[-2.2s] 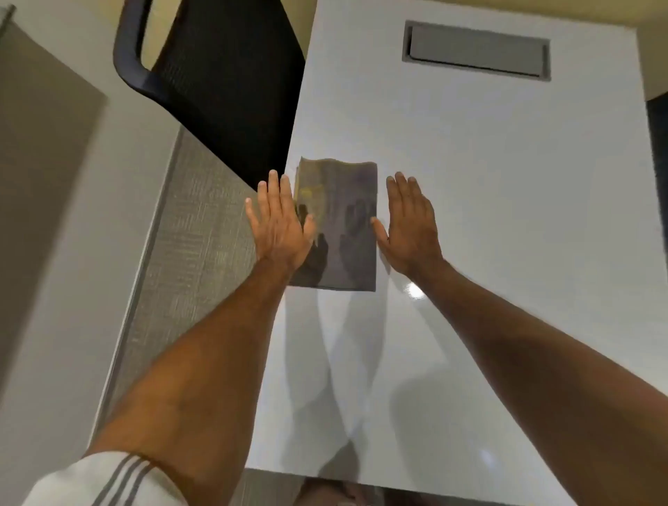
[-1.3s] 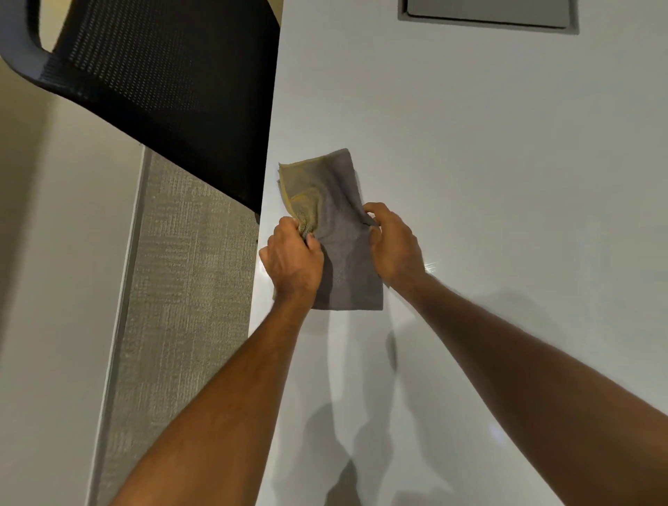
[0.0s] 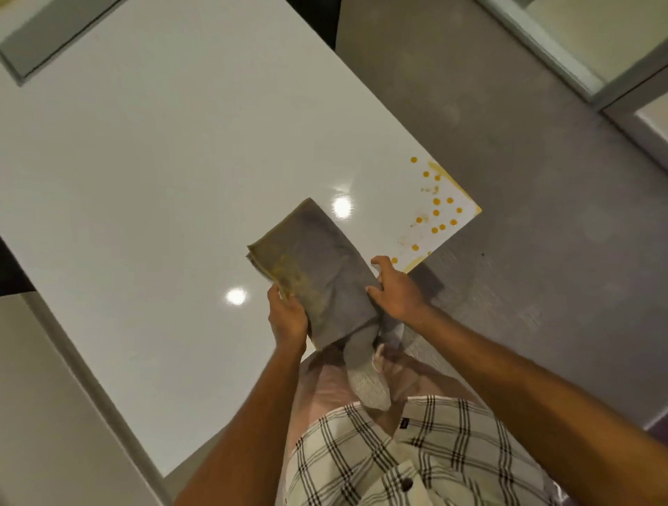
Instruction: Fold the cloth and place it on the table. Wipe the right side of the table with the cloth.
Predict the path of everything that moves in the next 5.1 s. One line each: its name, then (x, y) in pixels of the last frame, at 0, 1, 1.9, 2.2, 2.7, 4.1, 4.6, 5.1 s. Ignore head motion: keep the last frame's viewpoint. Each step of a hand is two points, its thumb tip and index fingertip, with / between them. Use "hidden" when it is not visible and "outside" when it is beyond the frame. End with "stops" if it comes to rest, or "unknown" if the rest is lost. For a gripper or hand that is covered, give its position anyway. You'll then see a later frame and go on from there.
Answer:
gray cloth with yellow stains: (319, 275) (336, 267) (405, 201) (395, 174) (383, 204) (360, 150) (373, 175) (361, 234)
left hand: (290, 286)/(281, 282) (285, 241)/(272, 222) (321, 199)/(306, 176) (321, 198)/(306, 174) (314, 198)/(305, 174) stops
right hand: (366, 289)/(371, 265) (307, 281)/(319, 249) (386, 195)/(403, 172) (376, 165)/(394, 140) (363, 216)/(374, 186) (366, 133)/(369, 106) (388, 171)/(396, 146) (356, 238)/(379, 225)

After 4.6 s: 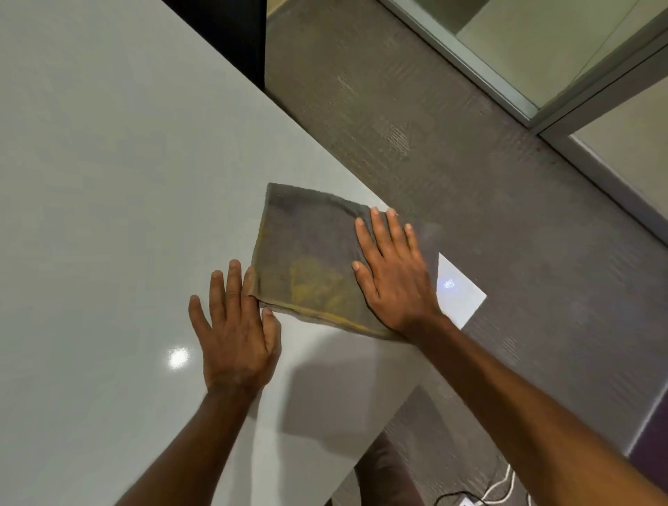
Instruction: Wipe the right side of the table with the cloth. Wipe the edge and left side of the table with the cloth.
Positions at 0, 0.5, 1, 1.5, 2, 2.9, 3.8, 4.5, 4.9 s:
gray cloth with yellow stains: (339, 263) (334, 352) (324, 354) (280, 210) (274, 156) (304, 462) (374, 428) (440, 306) (439, 299)
left hand: (259, 310)/(238, 274) (260, 307)/(240, 272) (189, 288)/(163, 257) (179, 277)/(141, 252) (177, 273)/(141, 250) (169, 285)/(147, 259) (367, 272)/(359, 235) stops
right hand: (360, 259)/(366, 220) (328, 362)/(357, 333) (274, 360)/(285, 308) (235, 207)/(239, 161) (239, 147)/(243, 108) (262, 470)/(300, 416) (387, 421)/(410, 406) (473, 286)/(484, 282) (457, 261)/(464, 263)

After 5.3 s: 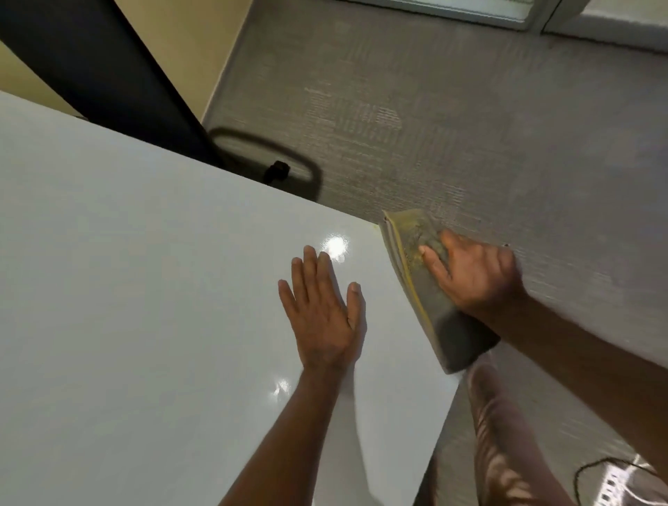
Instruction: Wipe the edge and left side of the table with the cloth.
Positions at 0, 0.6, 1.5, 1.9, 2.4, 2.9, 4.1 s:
gray cloth with yellow stains: (438, 287) (431, 268) (264, 203) (265, 202) (410, 258) (233, 193) (403, 272)
left hand: (344, 285)/(312, 257) (312, 273)/(271, 266) (310, 278)/(272, 269) (307, 275)/(273, 269) (307, 269)/(276, 269) (311, 273)/(275, 269) (314, 273)/(276, 269)
right hand: (424, 248)/(445, 250) (425, 275)/(410, 241) (247, 200)/(236, 169) (262, 204)/(226, 175) (401, 256)/(376, 233) (218, 193)/(197, 165) (391, 280)/(378, 239)

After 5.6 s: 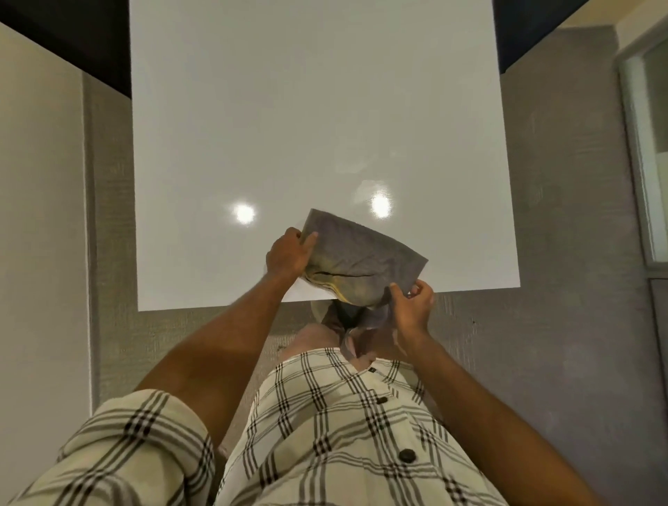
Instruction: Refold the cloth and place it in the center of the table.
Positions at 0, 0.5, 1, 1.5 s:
gray cloth with yellow stains: (361, 261) (358, 270) (278, 211) (185, 103)
left hand: (318, 234)/(301, 239) (316, 241)/(309, 252) (215, 188)/(221, 200) (122, 85)/(136, 96)
right hand: (393, 284)/(415, 283) (396, 271)/(398, 270) (323, 190)/(332, 187) (238, 72)/(239, 76)

